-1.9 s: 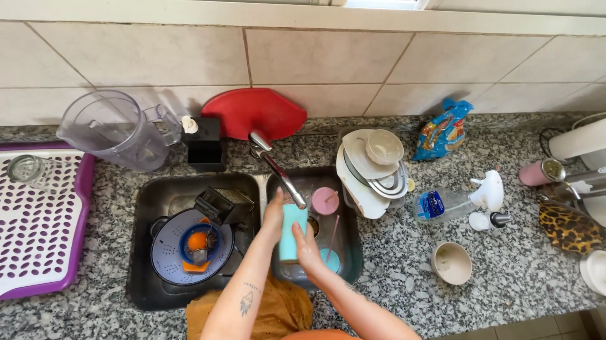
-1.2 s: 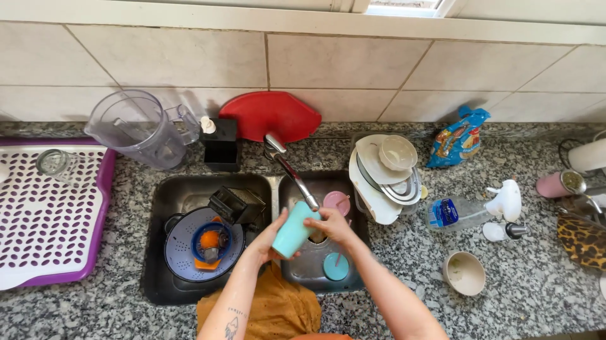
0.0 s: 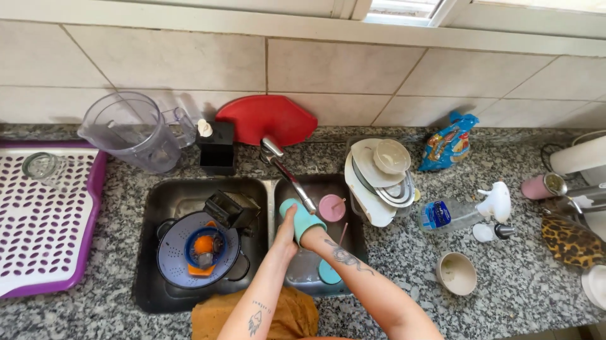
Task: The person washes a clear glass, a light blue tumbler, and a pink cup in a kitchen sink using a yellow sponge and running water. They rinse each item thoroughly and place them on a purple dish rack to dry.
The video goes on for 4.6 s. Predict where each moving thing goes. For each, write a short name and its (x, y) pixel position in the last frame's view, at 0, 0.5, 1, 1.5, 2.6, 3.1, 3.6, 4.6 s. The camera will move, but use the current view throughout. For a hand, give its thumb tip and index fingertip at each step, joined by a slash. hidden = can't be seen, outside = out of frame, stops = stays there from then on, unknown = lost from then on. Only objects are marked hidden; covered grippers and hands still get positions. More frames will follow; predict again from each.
light blue tumbler: (303, 219) (318, 216) (307, 216) (292, 235) (288, 227) (301, 245) (306, 227) (304, 234)
left hand: (297, 199)/(297, 214) (281, 232)/(286, 230) (276, 235)/(282, 237) (286, 249)/(292, 239) (286, 198)/(291, 210) (291, 211)/(298, 217) (264, 280)/(267, 278) (258, 314)/(253, 309)
right hand: (300, 245)/(288, 235) (311, 240)/(311, 234) (311, 243)/(307, 238) (306, 214)/(302, 223) (292, 218)/(299, 207) (297, 214)/(306, 210) (302, 243)/(314, 210) (301, 237)/(301, 209)

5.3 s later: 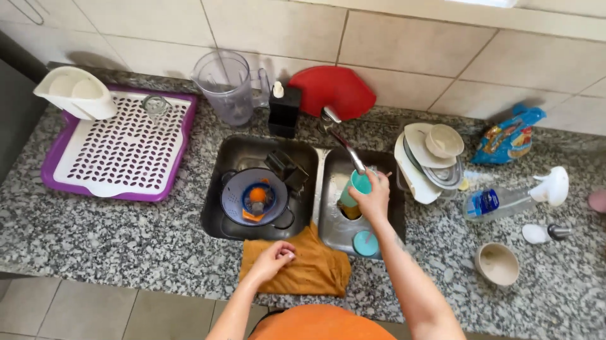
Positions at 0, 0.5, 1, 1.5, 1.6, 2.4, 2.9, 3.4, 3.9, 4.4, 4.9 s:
light blue tumbler: (355, 190) (357, 188) (352, 192) (341, 203) (332, 199) (264, 183) (110, 117) (141, 91) stops
translucent pinkish cup: (370, 185) (370, 185) (370, 185) (370, 185) (370, 185) (370, 185) (370, 185) (370, 185) (345, 198) (341, 232) (334, 235)
pink lid with straw: (375, 182) (375, 182) (375, 182) (375, 182) (375, 182) (375, 182) (375, 182) (375, 182) (346, 191) (341, 230) (335, 233)
left hand: (292, 255)/(294, 251) (286, 250)/(290, 248) (287, 251)/(290, 246) (307, 231)/(298, 205) (315, 225)/(297, 184) (234, 167)/(259, 174) (130, 126)/(89, 110) (122, 125)/(118, 129) (320, 203)/(324, 196) (355, 201)/(342, 211) (351, 207)/(338, 215)
right hand: (349, 190)/(362, 172) (348, 187)/(362, 171) (358, 183)/(369, 174) (353, 198)/(329, 206) (343, 193)/(317, 202) (337, 206)/(319, 214) (328, 211)/(319, 220) (361, 216)/(368, 215) (340, 205)/(360, 176) (340, 243)/(344, 209) (334, 250)/(336, 216)

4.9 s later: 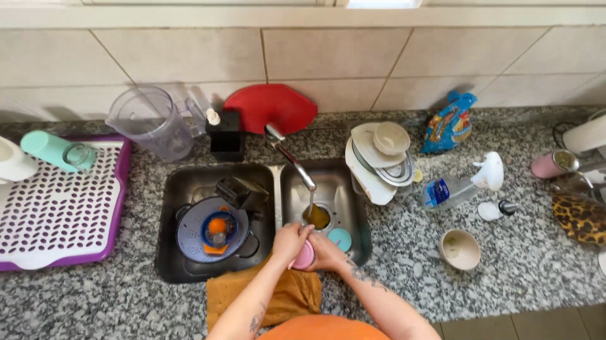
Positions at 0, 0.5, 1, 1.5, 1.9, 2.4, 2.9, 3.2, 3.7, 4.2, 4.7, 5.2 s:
translucent pinkish cup: (303, 254) (304, 255) (312, 214) (297, 229) (300, 208) (316, 219) (304, 215) (299, 227) (305, 215) stops
pink lid with straw: (301, 254) (302, 258) (310, 238) (313, 227) stops
yellow sponge: (317, 216) (317, 216) (316, 213) (314, 209) (322, 194) (326, 192) (310, 212) hidden hidden hidden hidden hidden
left hand: (312, 225)/(302, 235) (312, 228)/(302, 240) (334, 220)/(310, 206) (301, 214)/(296, 217) (296, 190)/(297, 200) (314, 203)/(327, 216) (306, 234)/(300, 198) (297, 209)/(311, 219) (294, 191)/(299, 198) (283, 196)/(287, 202) (278, 207)/(286, 208) (280, 207)/(286, 209)
right hand: (303, 273)/(300, 236) (300, 264)/(307, 233) (313, 193)/(314, 195) (317, 212)/(319, 210) (329, 190)/(332, 182) (324, 183)/(318, 184) (295, 187)/(295, 201) (297, 177)/(304, 193) (312, 207)/(315, 199) (314, 221)/(316, 221) (312, 218)/(311, 216) (310, 210)/(309, 208)

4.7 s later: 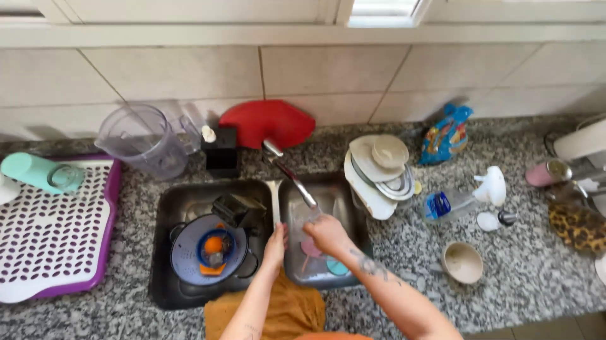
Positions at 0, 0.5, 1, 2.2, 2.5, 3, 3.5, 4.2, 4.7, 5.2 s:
translucent pinkish cup: (312, 225) (308, 228) (312, 227) (315, 229) (302, 241) (312, 229) (326, 211) (306, 214) (294, 208) (310, 219)
left hand: (278, 224)/(286, 224) (280, 225)/(286, 225) (310, 238)/(312, 211) (327, 214)/(319, 203) (289, 198)/(300, 212) (314, 203)/(307, 193) (326, 215)/(317, 199) (287, 195)/(309, 201) (279, 186)/(294, 200) (293, 199)/(310, 211)
right hand: (314, 236)/(313, 234) (311, 227)/(311, 225) (326, 216)/(321, 225) (312, 208)/(308, 219) (305, 211)/(299, 219) (312, 205)/(325, 213) (332, 192)/(338, 204) (310, 234)/(306, 237) (277, 207)/(277, 209) (294, 218)/(294, 221)

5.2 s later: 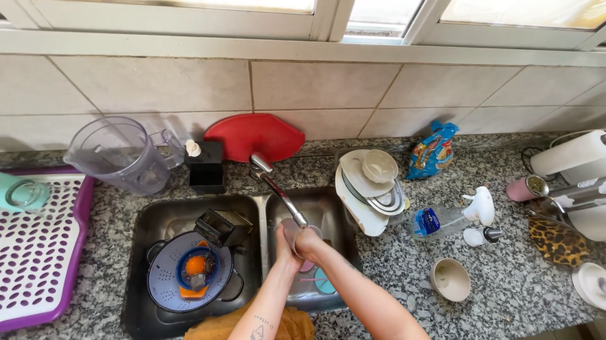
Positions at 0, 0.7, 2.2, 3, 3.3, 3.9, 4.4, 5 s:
translucent pinkish cup: (299, 237) (298, 237) (304, 264) (312, 253) (307, 257) (295, 246) (301, 247) (303, 247)
left hand: (281, 215)/(298, 227) (291, 214)/(304, 231) (303, 247)/(300, 245) (319, 228)/(310, 244) (292, 228)/(294, 233) (306, 265)/(288, 247) (289, 298)/(290, 289) (282, 306)/(283, 301)
right hand: (282, 237)/(283, 240) (278, 237)/(280, 242) (295, 228)/(304, 235) (301, 271)/(316, 242) (304, 254)/(298, 252) (287, 223)/(306, 216) (296, 262)/(309, 224) (300, 267)/(307, 224)

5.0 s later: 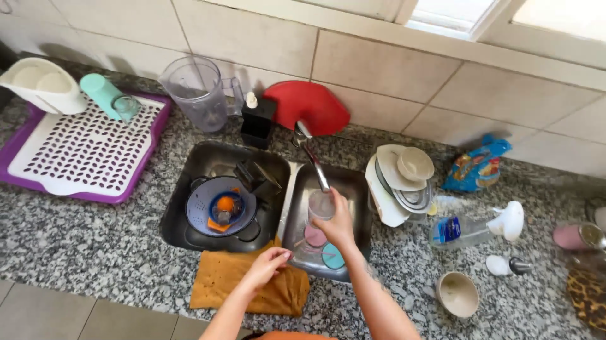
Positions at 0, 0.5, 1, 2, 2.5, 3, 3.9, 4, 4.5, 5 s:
translucent pinkish cup: (321, 207) (319, 205) (315, 210) (313, 205) (310, 226) (293, 231) (89, 86) (100, 89) (141, 96) (141, 96)
left hand: (289, 253)/(290, 251) (280, 247)/(282, 244) (265, 252)/(269, 250) (260, 260)/(265, 256) (258, 258)/(262, 255) (278, 263)/(264, 215) (113, 95)/(71, 79) (120, 96)/(81, 81) (182, 183)/(170, 170) (222, 214)/(221, 207)
right hand: (313, 223)/(330, 188) (310, 220)/(331, 187) (313, 217)/(327, 190) (311, 205)/(330, 183) (330, 219)/(324, 228) (311, 213)/(294, 216) (299, 231)/(298, 233) (316, 233)/(315, 233) (340, 229)/(345, 226) (328, 229)/(335, 225)

